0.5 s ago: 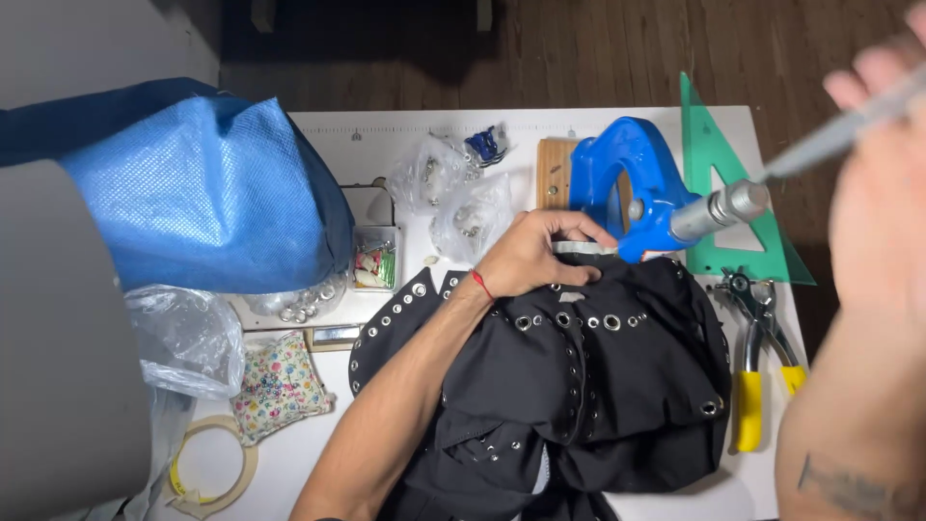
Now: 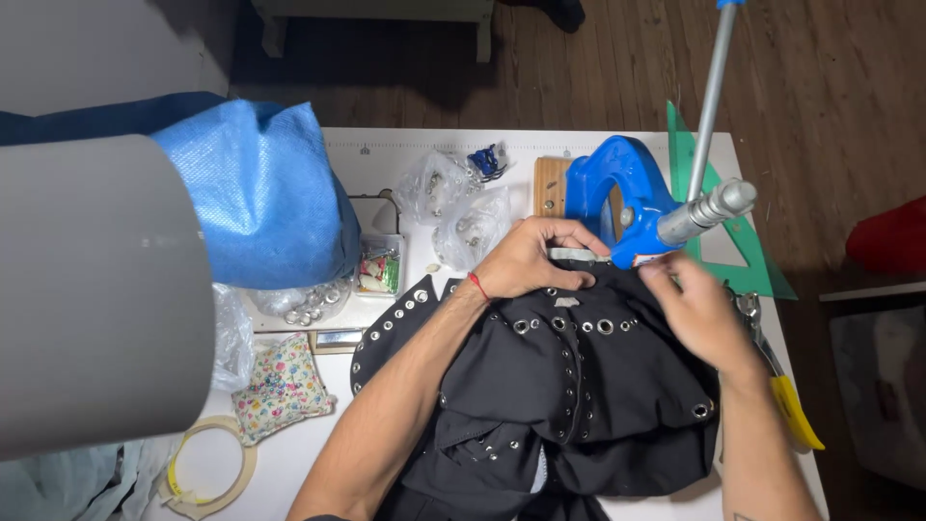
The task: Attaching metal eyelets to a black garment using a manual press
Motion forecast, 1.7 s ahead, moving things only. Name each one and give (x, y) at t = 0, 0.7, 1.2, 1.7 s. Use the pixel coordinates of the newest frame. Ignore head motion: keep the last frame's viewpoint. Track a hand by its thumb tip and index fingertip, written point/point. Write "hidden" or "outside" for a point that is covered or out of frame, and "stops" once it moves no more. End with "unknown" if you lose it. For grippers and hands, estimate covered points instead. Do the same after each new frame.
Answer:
left hand: (597, 285)/(610, 253) (608, 263)/(595, 241) (608, 256)/(600, 256) (602, 266)/(594, 261)
right hand: (649, 258)/(644, 248) (624, 256)/(617, 255) stops

